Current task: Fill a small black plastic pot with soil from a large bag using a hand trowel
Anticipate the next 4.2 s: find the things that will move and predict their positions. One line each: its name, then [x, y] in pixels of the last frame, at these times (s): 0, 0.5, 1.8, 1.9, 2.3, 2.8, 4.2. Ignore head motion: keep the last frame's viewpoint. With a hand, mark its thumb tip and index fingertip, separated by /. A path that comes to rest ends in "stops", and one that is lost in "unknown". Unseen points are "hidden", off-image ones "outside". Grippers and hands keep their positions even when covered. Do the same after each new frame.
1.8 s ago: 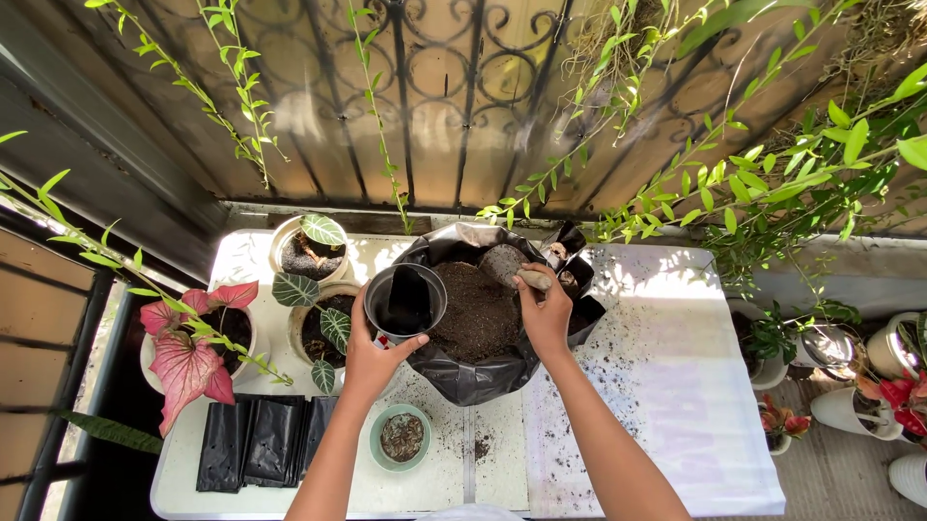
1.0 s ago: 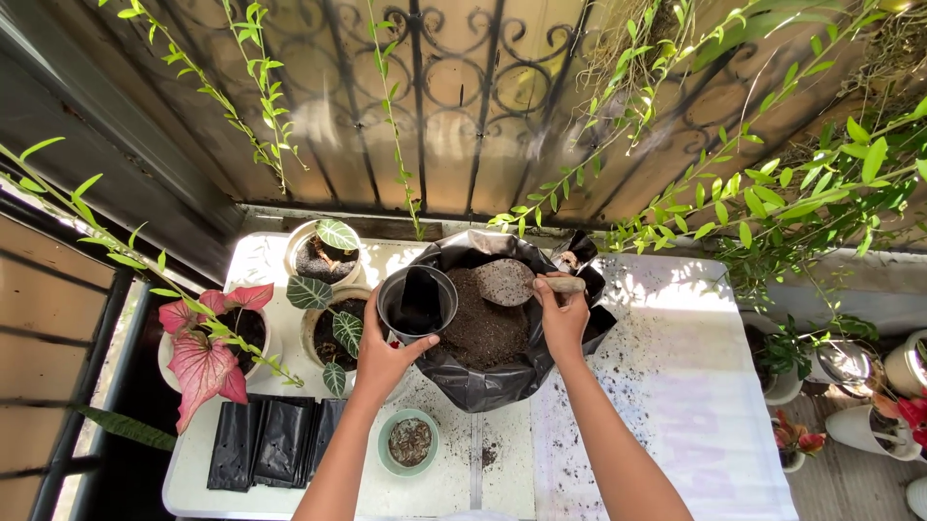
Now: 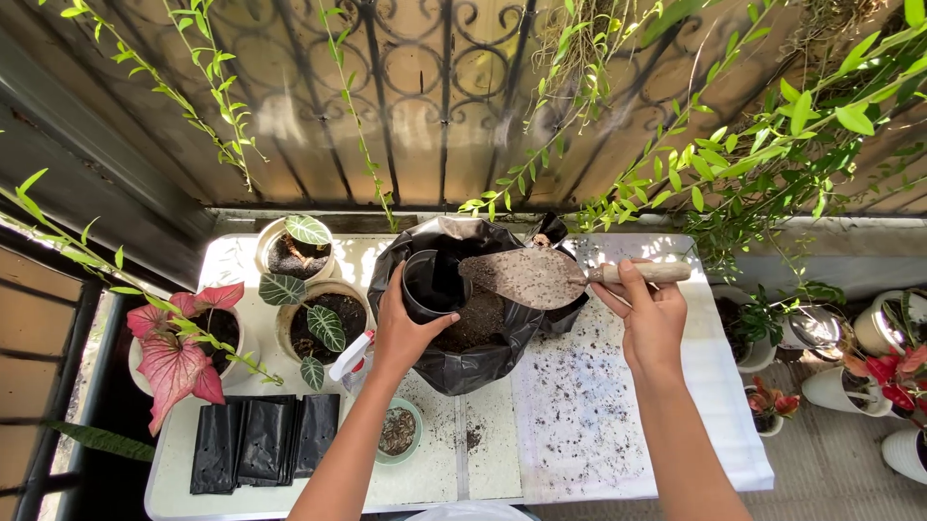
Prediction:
small black plastic pot with liner: [435, 285] [443, 295] [429, 302] [431, 305] [429, 308] stops
hand trowel with wooden handle: [565, 276] [492, 279] [483, 291] stops
left hand: [459, 317]/[400, 262] [471, 327]/[414, 264] [448, 340]/[393, 274] [450, 344]/[398, 275] [450, 350]/[393, 284] stops
right hand: [622, 263]/[631, 266] [489, 287]/[500, 274] [462, 335]/[451, 322] [462, 330]/[457, 323] [476, 315]/[477, 320] [453, 331]/[454, 311] [478, 304]/[465, 283]

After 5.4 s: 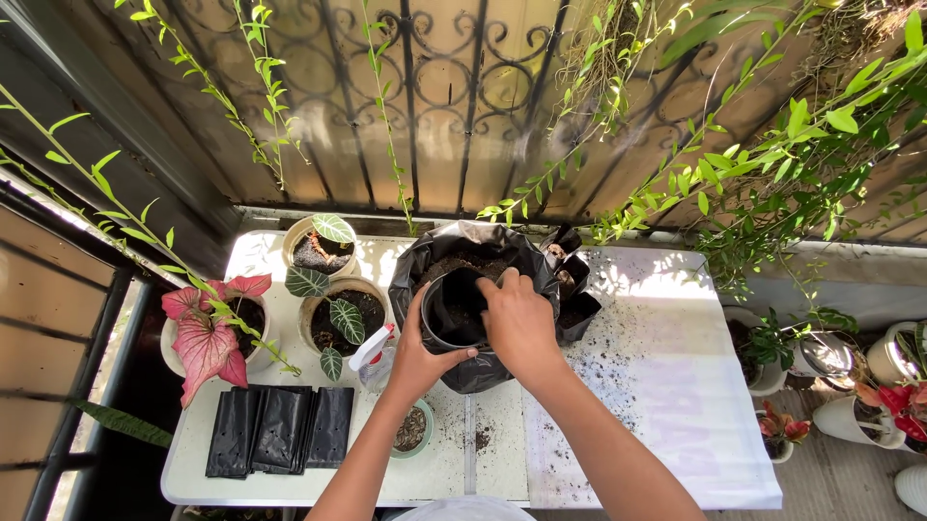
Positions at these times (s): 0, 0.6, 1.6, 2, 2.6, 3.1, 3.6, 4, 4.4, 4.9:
small black plastic pot with liner: [459, 310] [457, 311] [447, 302] [417, 285] [409, 296] [404, 298] [405, 298] [403, 304] [405, 305] [419, 288]
hand trowel with wooden handle: [507, 278] [507, 278] [507, 278] [502, 281] [489, 250] [511, 258] [511, 266] [511, 265] [512, 270] [544, 279]
left hand: [478, 348]/[426, 279] [476, 350]/[426, 279] [464, 345]/[413, 277] [433, 326]/[379, 269] [428, 333]/[368, 272] [425, 338]/[366, 277] [427, 337]/[367, 276] [425, 343]/[365, 282] [427, 341]/[367, 282] [437, 324]/[383, 272]
right hand: [485, 317]/[484, 287] [481, 314]/[481, 293] [548, 269]/[545, 271] [502, 295]/[507, 281] [490, 281]/[488, 265] [508, 283]/[510, 272] [514, 284]/[517, 279] [521, 276]/[522, 272] [523, 277]/[525, 275] [571, 288]/[575, 286]

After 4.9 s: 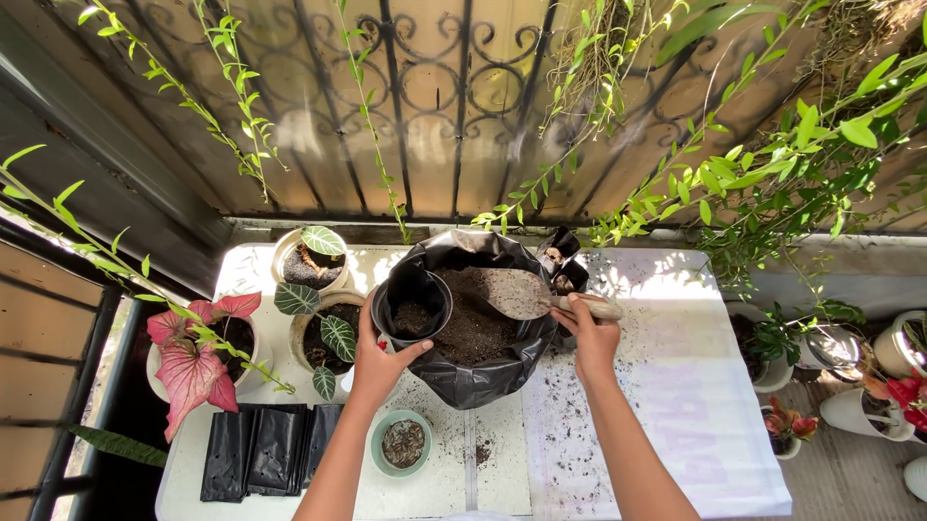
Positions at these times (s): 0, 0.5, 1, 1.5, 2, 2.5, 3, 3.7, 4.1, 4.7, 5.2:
small black plastic pot with liner: [411, 305] [447, 305] [449, 313] [406, 310] [400, 319] [401, 318] [406, 315] [401, 318] [400, 319] [399, 318] [428, 306]
hand trowel with wooden handle: [540, 297] [592, 301] [510, 302] [549, 283] [502, 283] [510, 281] [512, 277] [504, 276] [511, 284] [524, 292] [559, 301]
left hand: [431, 343]/[375, 289] [468, 342]/[414, 279] [476, 346]/[418, 281] [430, 347]/[367, 293] [425, 355]/[361, 300] [428, 354]/[364, 297] [429, 353]/[368, 295] [425, 360]/[361, 298] [423, 361]/[359, 299] [423, 356]/[358, 297] [448, 343]/[389, 282]
right hand: [570, 298]/[574, 296] [640, 292]/[646, 293] [517, 313]/[525, 303] [553, 294]/[559, 283] [502, 298]/[504, 288] [514, 297]/[514, 285] [514, 292]/[512, 279] [507, 294]/[504, 280] [518, 289]/[517, 280] [547, 291]/[548, 286] [605, 299]/[609, 298]

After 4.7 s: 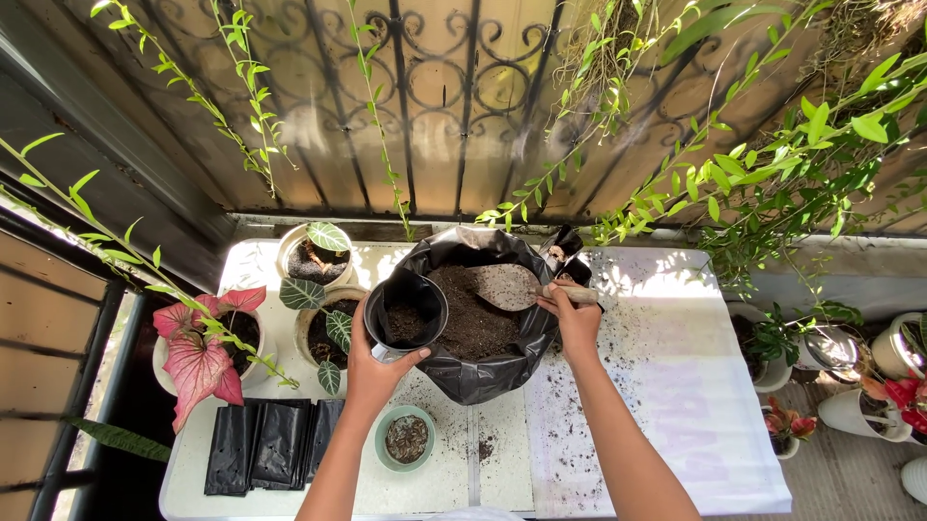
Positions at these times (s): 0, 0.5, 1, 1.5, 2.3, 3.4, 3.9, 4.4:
small black plastic pot with liner: [406, 313] [434, 301] [458, 308] [449, 314] [422, 308] [405, 309] stops
hand trowel with wooden handle: [529, 289] [563, 298] [558, 299] [499, 319] [564, 286] [521, 285] [508, 276] [518, 284]
left hand: [429, 351]/[365, 292] [454, 338]/[396, 278] [484, 344]/[426, 278] [479, 352]/[418, 286] [446, 346]/[383, 290] [431, 348]/[364, 293] stops
right hand: [551, 288]/[552, 284] [610, 296]/[614, 295] [596, 290]/[603, 287] [495, 340]/[499, 326] [564, 294]/[570, 285] [517, 295]/[524, 286] [507, 290]/[507, 279] [528, 289]/[529, 281]

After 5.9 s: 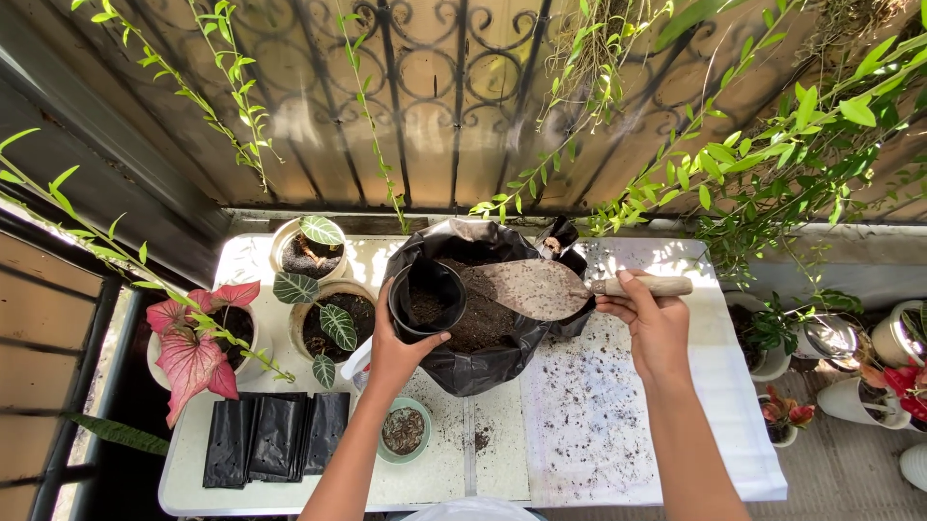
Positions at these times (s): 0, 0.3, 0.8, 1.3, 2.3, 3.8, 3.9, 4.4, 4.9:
small black plastic pot with liner: [427, 298] [436, 305] [427, 313] [393, 300] [389, 307] [433, 301] [435, 304] [419, 307] [406, 312]
hand trowel with wooden handle: [565, 288] [515, 294] [482, 309] [535, 273] [495, 286] [567, 294] [546, 295] [545, 292] [518, 284]
left hand: [450, 335]/[388, 277] [463, 342]/[402, 280] [452, 348]/[391, 285] [417, 337]/[350, 287] [415, 347]/[344, 295] [459, 338]/[400, 275] [460, 342]/[403, 277] [441, 350]/[381, 289] [428, 356]/[366, 296]
right hand: [623, 279]/[623, 278] [533, 294]/[539, 287] [487, 324]/[493, 309] [546, 282]/[553, 271] [508, 293]/[510, 285] [619, 279]/[623, 278] [587, 280]/[598, 278] [584, 300]/[590, 288] [507, 290]/[519, 280]

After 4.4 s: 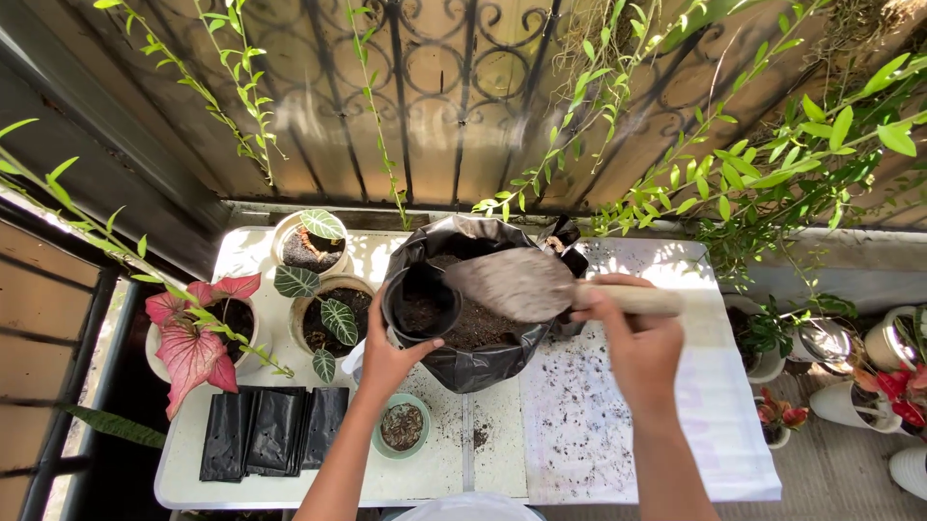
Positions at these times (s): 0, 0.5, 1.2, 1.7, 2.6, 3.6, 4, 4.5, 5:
hand trowel with wooden handle: [550, 289] [520, 281] [527, 288] [526, 299] [540, 304] [483, 308] [481, 312] [484, 316] [592, 282]
left hand: [443, 345]/[384, 284] [430, 351]/[369, 290] [435, 355]/[370, 294] [434, 356]/[371, 294] [430, 339]/[371, 286] [467, 341]/[408, 275] [459, 345]/[406, 280] [460, 346]/[406, 280] [433, 340]/[373, 285]
right hand: [590, 298]/[595, 286] [510, 287]/[522, 278] [524, 296]/[533, 286] [536, 301]/[540, 294] [568, 304]/[571, 300] [483, 330]/[486, 312] [479, 341]/[485, 322] [482, 343]/[487, 323] [620, 283]/[630, 276]

